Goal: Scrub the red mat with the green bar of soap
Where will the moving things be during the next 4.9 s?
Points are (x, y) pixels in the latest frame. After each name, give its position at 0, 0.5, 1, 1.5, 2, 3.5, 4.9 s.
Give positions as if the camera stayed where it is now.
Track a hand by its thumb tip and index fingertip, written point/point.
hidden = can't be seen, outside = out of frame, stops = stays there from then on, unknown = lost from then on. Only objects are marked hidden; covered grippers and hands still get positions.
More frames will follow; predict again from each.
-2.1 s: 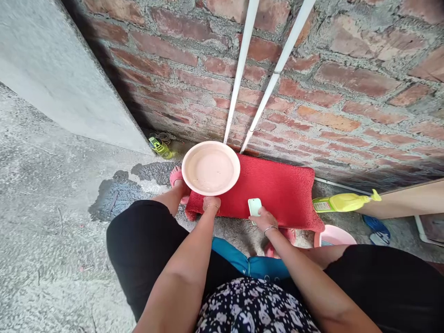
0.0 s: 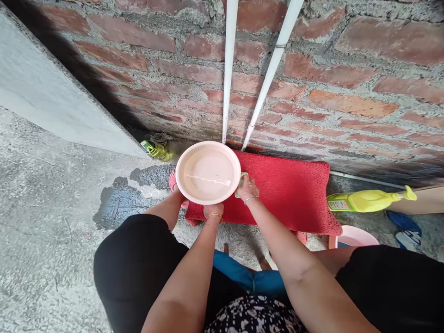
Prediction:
pale green soap bar: (242, 182) (248, 175) (285, 183) (275, 196) (312, 212) (274, 216) (330, 229)
left hand: (218, 203)/(214, 198) (219, 203)/(216, 198) (218, 201)/(212, 198) (220, 205)/(213, 202) (225, 209)/(213, 200) stops
right hand: (235, 186)/(243, 179) (242, 179)/(250, 172) (277, 185)/(287, 179) (271, 203)/(276, 193) (304, 211)/(312, 206) (273, 228)/(275, 215) (321, 232)/(330, 228)

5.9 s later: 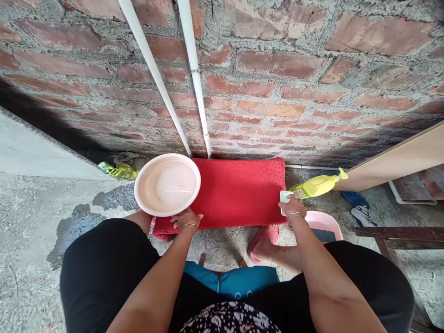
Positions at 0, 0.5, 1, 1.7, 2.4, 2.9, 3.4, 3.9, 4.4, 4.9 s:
pale green soap bar: (287, 201) (231, 189) (280, 196) (234, 184) (268, 184) (222, 178) (281, 185) (206, 173) (273, 178) (222, 164)
right hand: (280, 202)/(287, 198) (231, 199)/(233, 188) (275, 199)/(281, 194) (234, 193)/(235, 184) (261, 188)/(268, 182) (220, 187)/(223, 178) (272, 188)/(280, 183) (204, 180)/(207, 173) (267, 181)/(274, 175) (220, 173)/(223, 165)

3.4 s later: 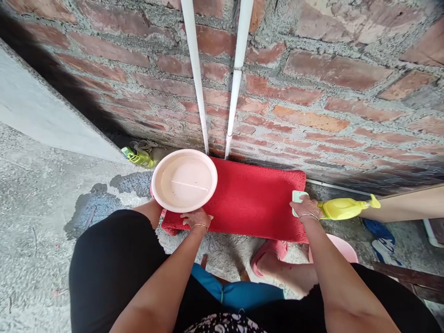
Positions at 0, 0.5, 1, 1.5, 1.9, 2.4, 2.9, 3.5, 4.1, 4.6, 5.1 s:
pale green soap bar: (300, 201) (223, 174) (292, 191) (240, 167) (252, 167) (306, 189) (305, 196) (228, 177) (258, 185) (271, 186) (228, 173)
right hand: (290, 202)/(299, 197) (219, 181)/(223, 174) (285, 193)/(293, 188) (237, 176)/(241, 168) (249, 176)/(253, 168) (296, 190)/(305, 186) (298, 199)/(305, 195) (225, 183)/(229, 176) (253, 190)/(259, 183) (265, 190)/(273, 184) (225, 181)/(229, 173)

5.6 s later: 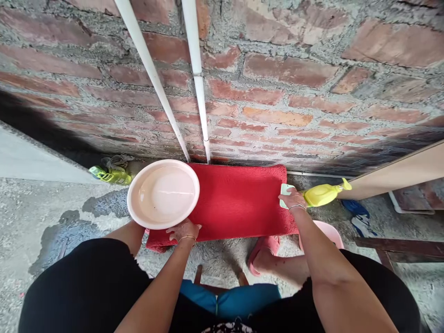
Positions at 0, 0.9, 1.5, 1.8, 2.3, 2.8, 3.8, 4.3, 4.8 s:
pale green soap bar: (287, 194) (279, 203) (206, 197) (207, 195) (273, 203) (260, 208) (260, 221) (294, 228) (255, 220)
left hand: (199, 225)/(180, 218) (195, 228)/(180, 220) (200, 229)/(182, 220) (196, 229)/(182, 220) (194, 226)/(179, 217) (195, 229)/(187, 219) (209, 240)/(208, 232) (210, 240)/(211, 233) (201, 239)/(201, 231)
right hand: (280, 196)/(288, 191) (272, 205)/(278, 200) (200, 201)/(206, 194) (199, 202)/(205, 194) (267, 207)/(274, 201) (258, 217)/(261, 207) (260, 235)/(261, 221) (288, 234)/(294, 227) (252, 230)/(256, 219)

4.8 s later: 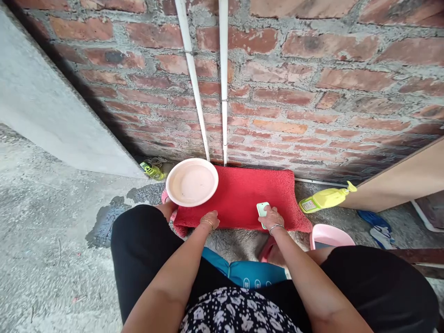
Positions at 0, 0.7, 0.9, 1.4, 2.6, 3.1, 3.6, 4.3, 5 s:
pale green soap bar: (264, 211) (214, 214) (221, 214) (280, 226) (271, 218) (276, 220) (241, 213) (249, 215) (238, 199)
left hand: (217, 221)/(217, 217) (206, 213)/(206, 213) (207, 213)/(207, 213) (211, 211)/(212, 210) (211, 211)/(212, 211) (210, 211)/(211, 211) (206, 212)/(209, 211) (210, 212)/(211, 211) (216, 213)/(206, 212)
right hand: (261, 219)/(264, 211) (212, 224)/(215, 215) (219, 224)/(222, 216) (271, 228)/(278, 225) (265, 223)/(271, 219) (268, 223)/(275, 220) (238, 221)/(242, 214) (247, 223)/(251, 215) (237, 207)/(240, 199)

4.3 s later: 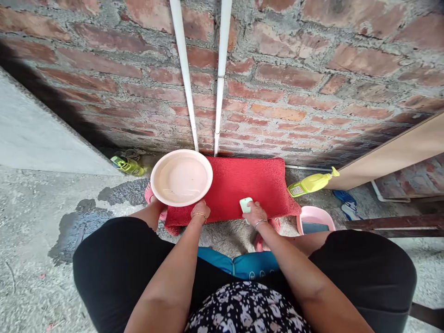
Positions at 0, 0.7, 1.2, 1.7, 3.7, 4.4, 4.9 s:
pale green soap bar: (246, 206) (234, 191) (265, 190) (270, 190) (271, 178) (219, 163) (282, 165)
left hand: (205, 208)/(206, 206) (212, 209)/(200, 207) (213, 211)/(199, 206) (216, 211)/(201, 206) unknown
right hand: (245, 215)/(248, 206) (233, 200)/(236, 191) (261, 197)/(264, 191) (266, 194)/(270, 189) (266, 179)/(272, 176) (221, 171)/(220, 165) (277, 170)/(282, 167)

